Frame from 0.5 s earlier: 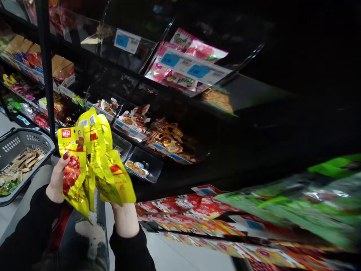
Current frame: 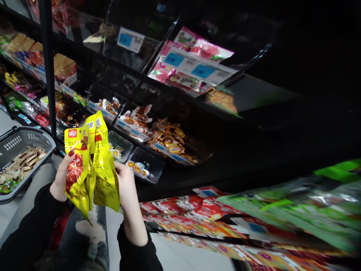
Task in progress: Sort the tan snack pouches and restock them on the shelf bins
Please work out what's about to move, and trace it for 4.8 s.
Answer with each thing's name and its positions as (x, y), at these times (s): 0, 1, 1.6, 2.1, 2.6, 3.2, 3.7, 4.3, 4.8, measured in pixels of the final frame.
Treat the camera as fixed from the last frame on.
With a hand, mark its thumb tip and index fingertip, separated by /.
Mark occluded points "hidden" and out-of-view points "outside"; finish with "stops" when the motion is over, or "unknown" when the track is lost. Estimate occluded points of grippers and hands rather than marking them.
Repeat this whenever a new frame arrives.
yellow snack pouch: (77, 169) (153, 169) (148, 173) (119, 164) (116, 160) (113, 156) (114, 152) hidden hidden
yellow snack pouch: (91, 151) (79, 150) (78, 155) (83, 164) (83, 160) (93, 165) (96, 162) (98, 158) (98, 156)
yellow snack pouch: hidden (98, 152) (97, 159) (101, 169) (97, 165) (91, 130) (111, 145) (83, 146) (81, 145)
left hand: (78, 150)/(84, 142) (85, 150)/(81, 136) (84, 155)/(79, 128) (90, 160)/(90, 143) (88, 152)/(89, 142) (96, 153)/(84, 137) (94, 152)/(97, 146) (89, 149)/(103, 149) (94, 155)/(96, 154)

